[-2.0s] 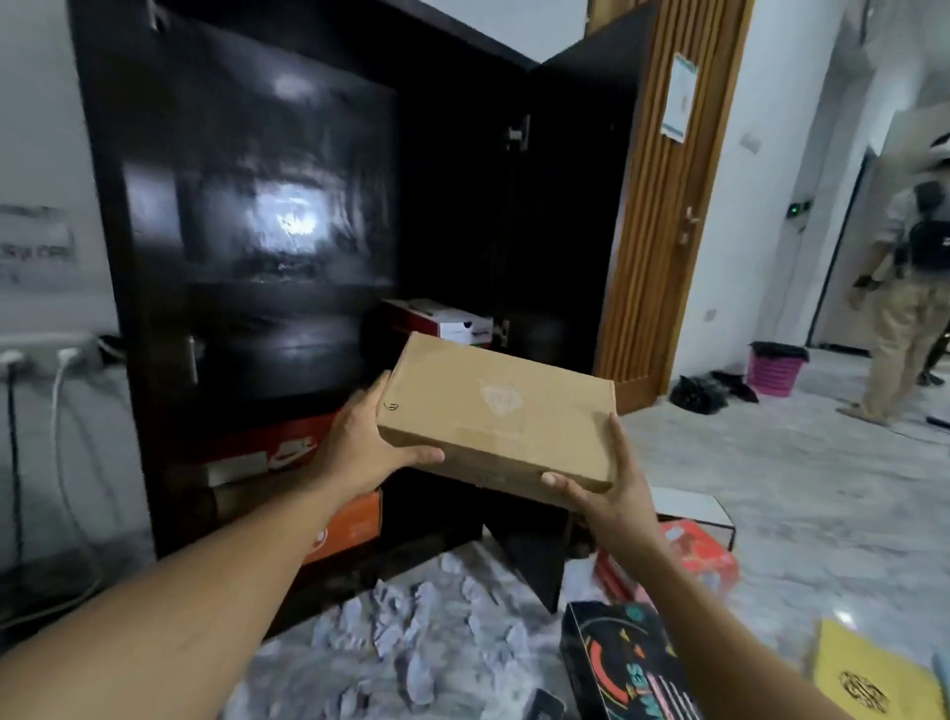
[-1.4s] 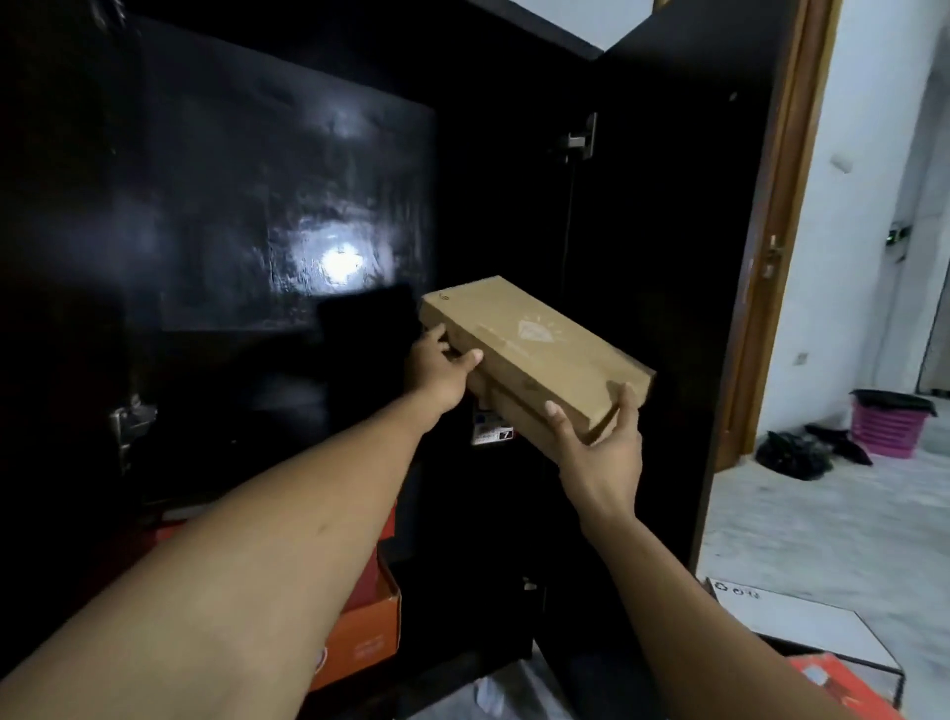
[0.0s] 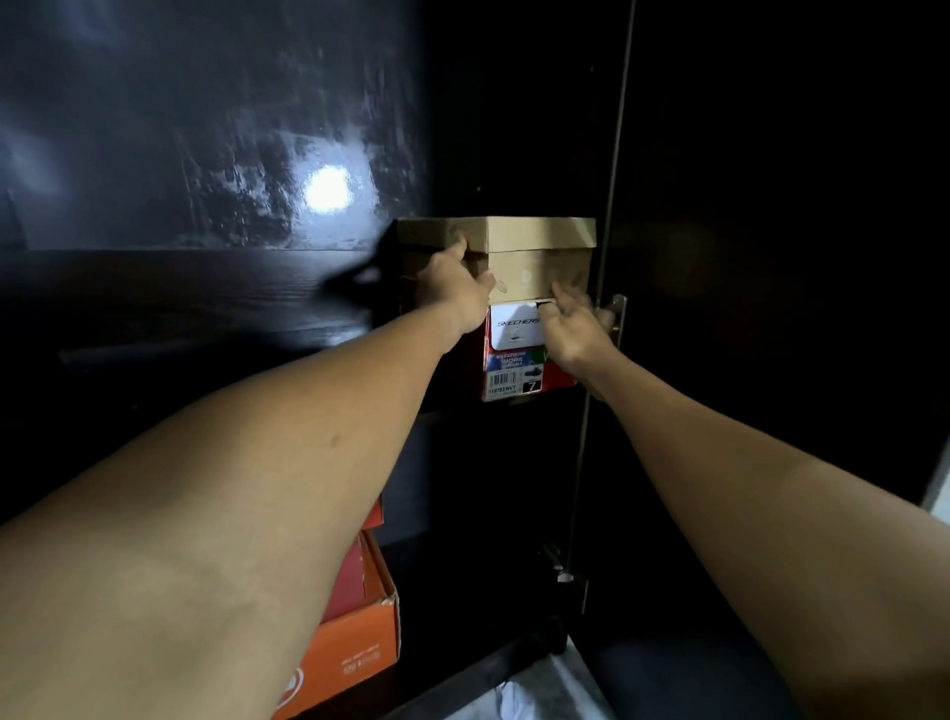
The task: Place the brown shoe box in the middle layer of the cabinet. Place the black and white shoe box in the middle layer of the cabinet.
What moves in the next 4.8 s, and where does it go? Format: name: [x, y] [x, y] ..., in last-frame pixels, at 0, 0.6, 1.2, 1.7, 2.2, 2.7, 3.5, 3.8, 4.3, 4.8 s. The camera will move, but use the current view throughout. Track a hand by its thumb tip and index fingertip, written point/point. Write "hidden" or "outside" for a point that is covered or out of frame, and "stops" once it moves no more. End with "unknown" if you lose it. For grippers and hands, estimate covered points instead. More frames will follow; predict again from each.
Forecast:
black and white Skechers shoe box: hidden hidden hidden hidden hidden hidden hidden outside [552, 58] [542, 110]
left hand: [491, 272]/[455, 234] [478, 352]/[438, 298] unknown
right hand: [545, 300]/[554, 280] [588, 352]/[597, 316] outside outside outside unknown

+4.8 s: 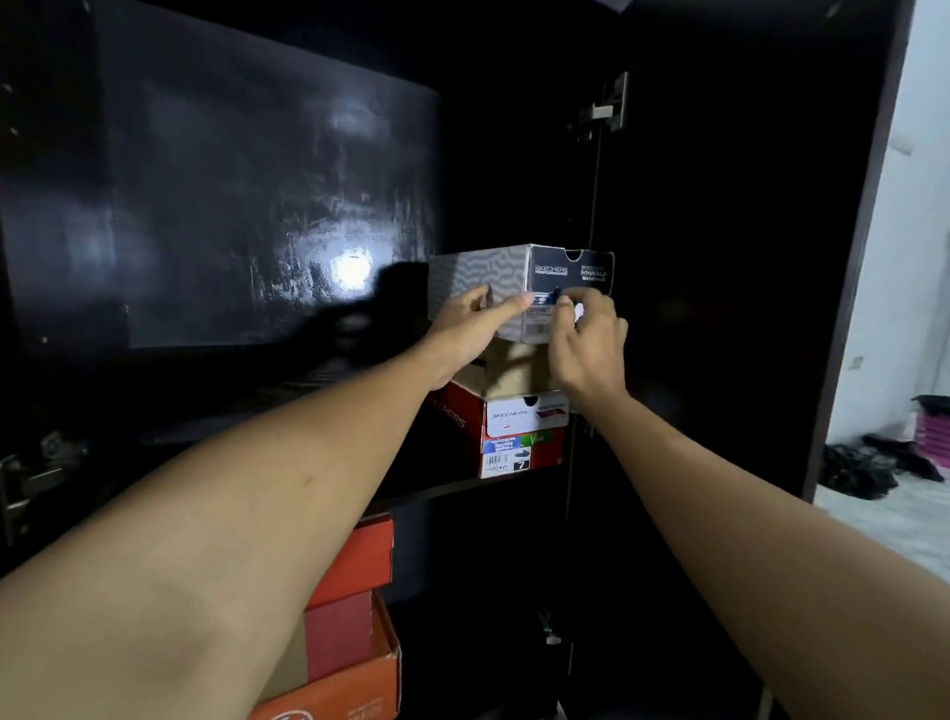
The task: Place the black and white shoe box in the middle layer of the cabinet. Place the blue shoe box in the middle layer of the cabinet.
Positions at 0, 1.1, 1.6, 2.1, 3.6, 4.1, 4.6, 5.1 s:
left hand: [534, 297]/[499, 290] [509, 331]/[493, 320] [510, 448]/[476, 425] outside outside unknown
right hand: [565, 299]/[565, 292] [539, 355]/[550, 322] [628, 442]/[622, 427] outside unknown

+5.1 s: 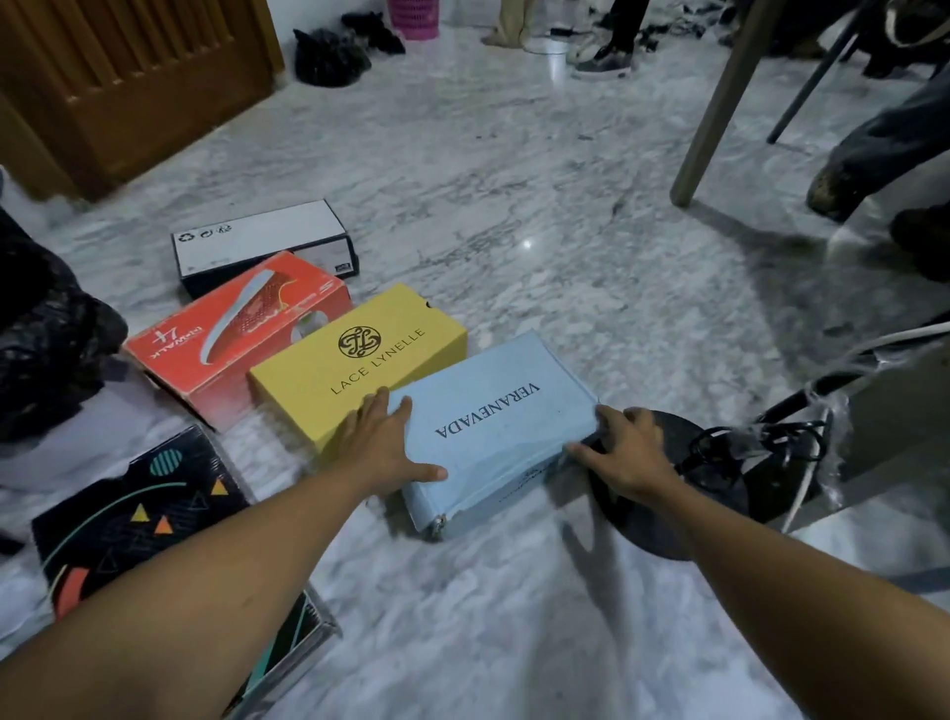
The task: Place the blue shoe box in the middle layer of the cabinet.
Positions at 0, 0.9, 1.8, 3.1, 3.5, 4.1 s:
light blue Veranevada shoe box: [493, 428] [458, 470] hidden hidden hidden hidden
left hand: [448, 469]/[404, 389] [437, 558]/[373, 477] unknown
right hand: [570, 449]/[596, 413] [539, 544]/[562, 445] unknown

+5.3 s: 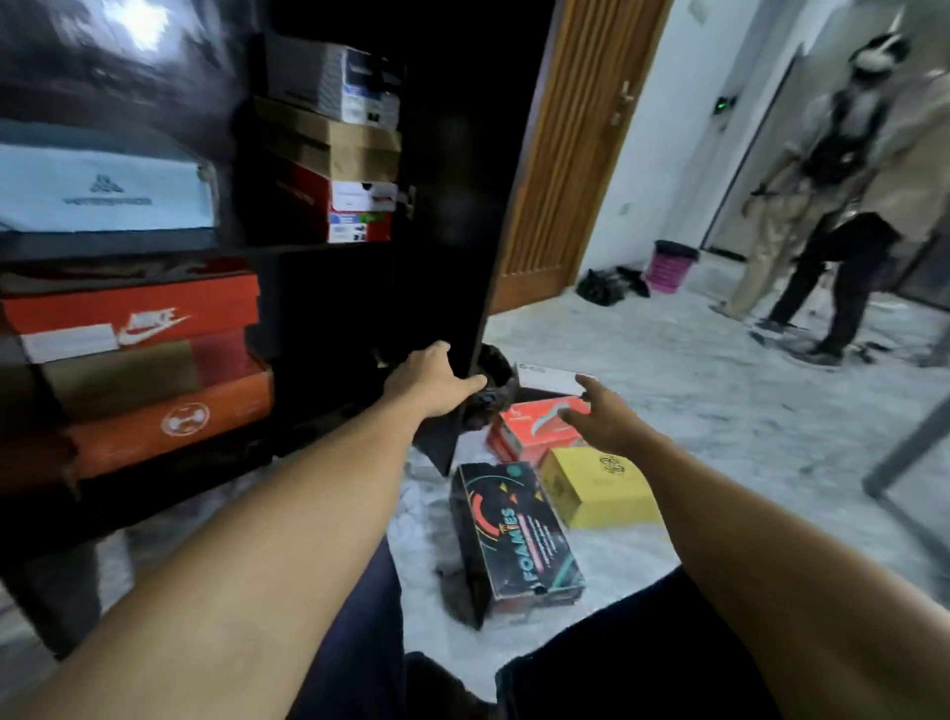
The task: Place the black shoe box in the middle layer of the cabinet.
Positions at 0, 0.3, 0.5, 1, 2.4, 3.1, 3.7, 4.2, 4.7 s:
black Foamies shoe box: [515, 537] [515, 537] [515, 537] [515, 537] [521, 551] [524, 578] [458, 482] [295, 186] [178, 86]
left hand: [485, 378]/[444, 345] [536, 403]/[498, 371] [543, 424]/[512, 393] [529, 543]/[505, 522] [523, 630]/[449, 555] [461, 638]/[447, 539] [411, 533]/[368, 451] [234, 255]/[113, 167] [101, 107]/outside
right hand: [561, 412]/[579, 378] [614, 429]/[633, 397] [623, 458]/[641, 428] [588, 560]/[590, 537] [572, 578]/[580, 552] [562, 647]/[582, 580] [499, 544]/[520, 481] [361, 254]/[402, 215] [277, 152]/[310, 132]

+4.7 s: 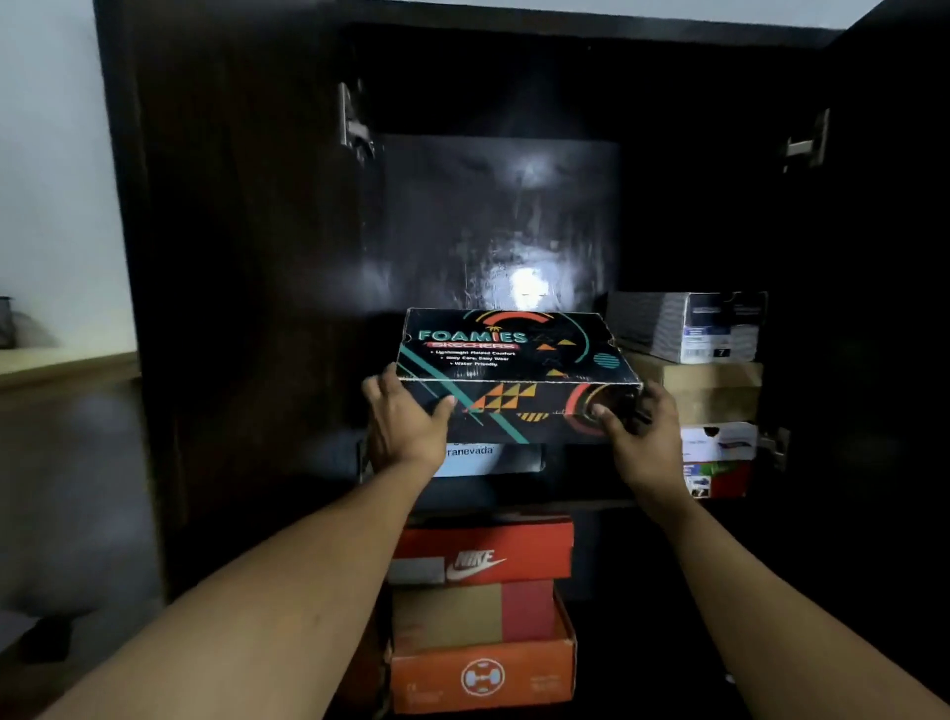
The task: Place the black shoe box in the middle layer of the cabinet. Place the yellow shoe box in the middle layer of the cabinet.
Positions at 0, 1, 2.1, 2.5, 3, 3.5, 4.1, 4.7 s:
black Foamies shoe box: [514, 374] [466, 381] [477, 370] stops
left hand: [457, 398]/[399, 365] [454, 438]/[419, 398] outside outside outside outside outside outside
right hand: [599, 415]/[638, 387] [522, 416]/[541, 374] outside unknown

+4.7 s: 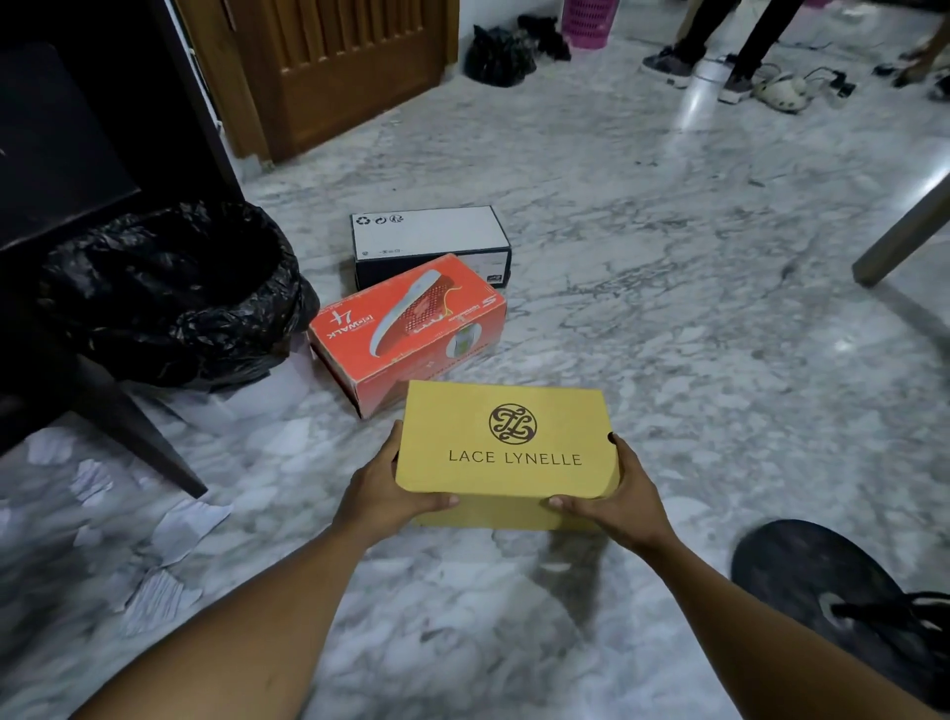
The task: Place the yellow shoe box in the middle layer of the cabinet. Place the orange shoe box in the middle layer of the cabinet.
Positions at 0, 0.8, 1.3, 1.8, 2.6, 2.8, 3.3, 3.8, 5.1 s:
right hand: [554, 508]/[600, 433] [552, 316]/outside unknown

